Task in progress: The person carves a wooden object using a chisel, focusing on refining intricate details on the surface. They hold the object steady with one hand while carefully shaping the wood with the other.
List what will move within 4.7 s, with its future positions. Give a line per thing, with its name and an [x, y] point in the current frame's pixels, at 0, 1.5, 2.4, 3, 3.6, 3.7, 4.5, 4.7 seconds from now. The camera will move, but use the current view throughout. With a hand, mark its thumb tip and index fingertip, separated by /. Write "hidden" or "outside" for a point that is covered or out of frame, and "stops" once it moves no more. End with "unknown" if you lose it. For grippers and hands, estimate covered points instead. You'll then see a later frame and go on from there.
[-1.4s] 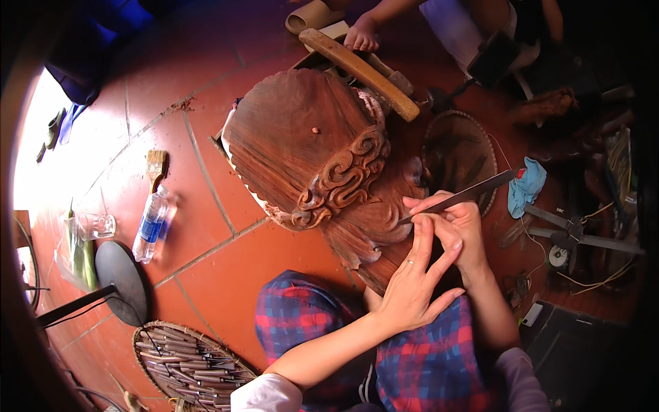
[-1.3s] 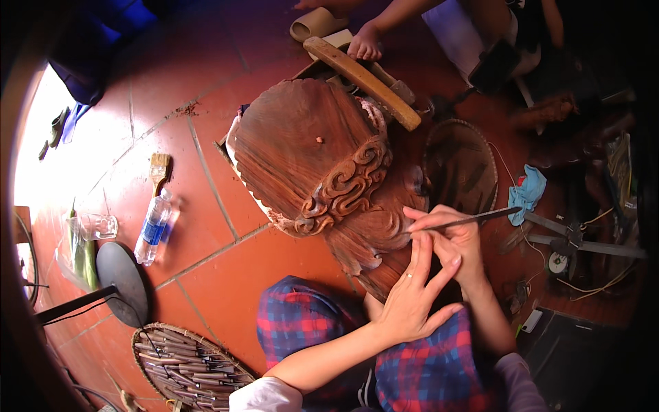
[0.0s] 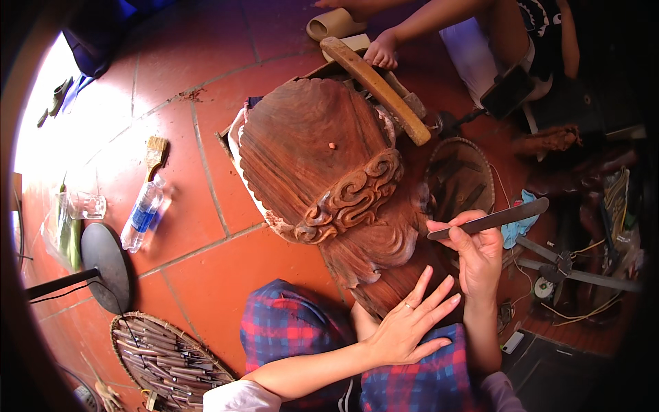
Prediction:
long round-ended steel scraper blade: [488, 220] [466, 207] [471, 225] [465, 237] [460, 235] [452, 227] [555, 190] [485, 216]
left hand: [448, 342]/[456, 295] [459, 318]/[462, 266] [447, 323]/[451, 279] [452, 318]/[455, 271] [447, 316]/[446, 269] [445, 317]/[446, 269] [436, 308]/[444, 291] [435, 308]/[442, 292]
right hand: [452, 229]/[453, 221] [422, 228]/[424, 226] [423, 238]/[425, 233] [418, 243]/[417, 238] [418, 245]/[415, 238] [415, 243]/[413, 236] [529, 183]/[522, 148] [450, 217]/[443, 210]

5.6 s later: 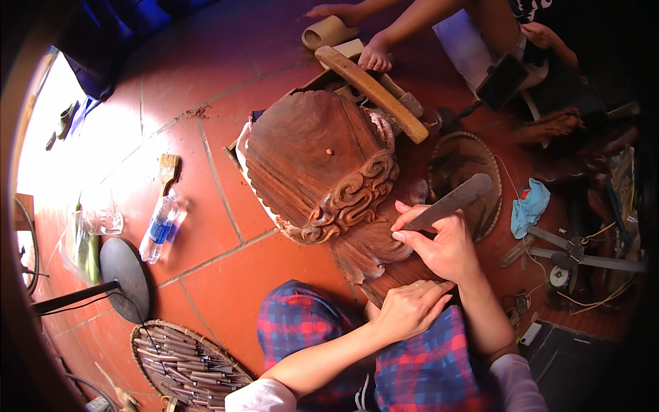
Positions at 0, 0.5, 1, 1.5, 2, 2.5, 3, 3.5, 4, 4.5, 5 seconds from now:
long round-ended steel scraper blade: [445, 207] [441, 182] [459, 198] [442, 187] [435, 201] [445, 200] [450, 195] [450, 190] [467, 190] [441, 199] [439, 181]
left hand: [447, 297]/[449, 285] [449, 297]/[451, 282] [472, 301]/[479, 270] [474, 300]/[475, 248] [472, 305]/[477, 261] [476, 304]/[477, 252] [475, 297]/[471, 238] [472, 288]/[465, 230] [487, 276]/[484, 220] [473, 279]/[477, 234] [469, 271]/[466, 218]
right hand: [401, 233]/[398, 227] [405, 216]/[403, 212] [412, 219]/[410, 214] [405, 219]/[407, 216] [405, 228]/[400, 222] [413, 232]/[401, 229] [406, 226]/[403, 220] [407, 227]/[404, 221] [424, 227]/[412, 219] [407, 233]/[405, 224] [403, 222]/[405, 212]

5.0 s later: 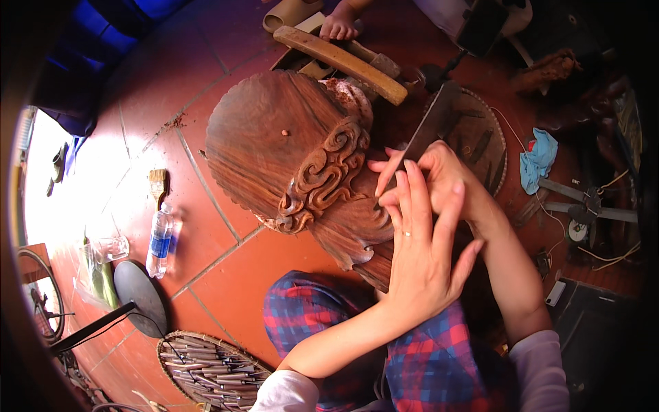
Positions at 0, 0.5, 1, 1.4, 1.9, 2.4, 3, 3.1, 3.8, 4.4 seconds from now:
long round-ended steel scraper blade: [420, 142] [422, 136] [417, 137] [411, 130] [411, 130] [413, 134] [417, 137] [413, 145] [509, 162] [496, 159]
left hand: [472, 242]/[456, 182] [478, 242]/[463, 179] [475, 240]/[455, 177] [476, 236]/[460, 174] [479, 238]/[463, 173] [477, 238]/[463, 176] [480, 241]/[464, 179] [482, 253]/[470, 192] [474, 279]/[470, 243] [468, 290]/[476, 276]
right hand: [385, 196]/[387, 183] [390, 191]/[390, 180] [386, 196]/[382, 183] [386, 188]/[383, 176] [389, 188]/[385, 180] [389, 194]/[384, 186] [388, 196]/[382, 186] [391, 200]/[388, 192] [505, 167]/[500, 117] [505, 157]/[489, 121]

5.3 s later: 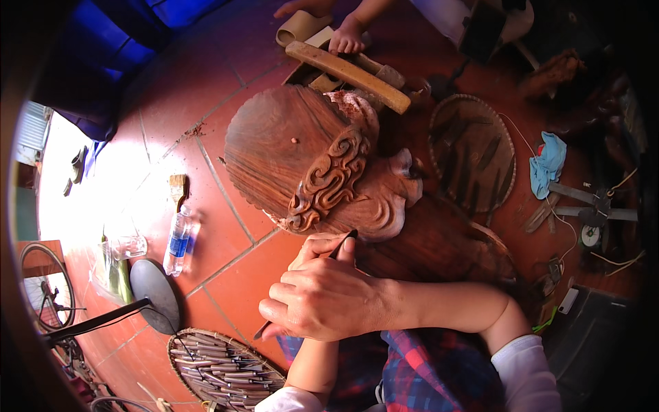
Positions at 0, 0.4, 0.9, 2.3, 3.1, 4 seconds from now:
long round-ended steel scraper blade: [307, 283] [336, 259] [318, 272] [321, 265] [314, 267] [373, 403]
left hand: [352, 244]/[342, 242] [371, 231]/[306, 210] [354, 228]/[292, 205] [369, 231]/[305, 206] [319, 228]/[312, 222] [332, 286]/[314, 274]
right hand: [275, 336]/[279, 303] [298, 287]/[319, 275] [284, 285]/[308, 271] [276, 284]/[299, 276] [268, 281]/[298, 273] outside/[370, 397]

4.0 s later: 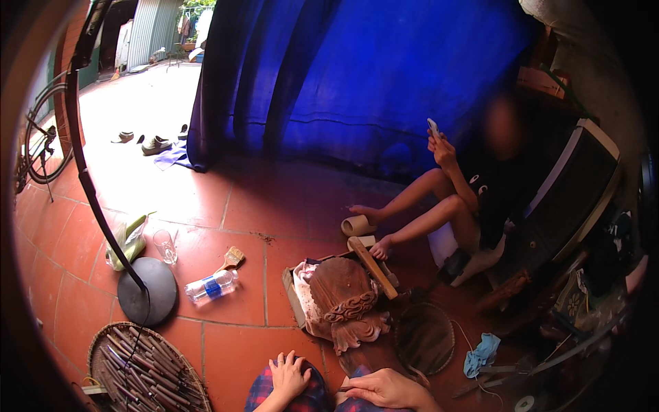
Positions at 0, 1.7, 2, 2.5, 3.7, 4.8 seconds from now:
long round-ended steel scraper blade: [355, 389] [333, 334] [338, 340] [327, 341] [327, 332] hidden
left hand: [309, 369]/[301, 358] [345, 336]/[346, 331] [355, 339]/[354, 336] [364, 332]/[336, 318] [345, 325]/[336, 307] [329, 377]/[327, 373]
right hand: [350, 392]/[352, 389] [281, 337]/[284, 328] [298, 350]/[308, 342] [309, 346]/[310, 330] [310, 328]/[314, 319] [313, 360]/[312, 356]

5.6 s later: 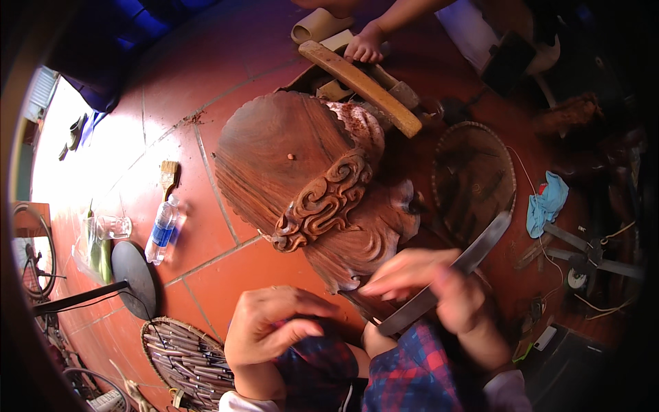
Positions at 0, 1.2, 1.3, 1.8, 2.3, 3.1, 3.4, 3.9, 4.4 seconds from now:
short dark angle-tipped scraper blade: hidden hidden [473, 230] [461, 155] [408, 181] [407, 180] [398, 189] [397, 174] [398, 182]
left hand: [324, 331]/[326, 318] [305, 215]/[287, 181] [303, 216]/[285, 180] [321, 237]/[300, 201] [473, 261]/[472, 208] [476, 244]/[459, 182] [468, 241]/[446, 178] [465, 235]/[435, 167] [461, 242]/[433, 170]
right hand: [423, 279]/[380, 269] [460, 227]/[466, 228] [468, 217]/[471, 217] [459, 165]/[449, 151] [396, 202]/[392, 193] [383, 208]/[385, 198] [381, 209]/[381, 199] [377, 197]/[379, 191] [379, 198]/[380, 192]

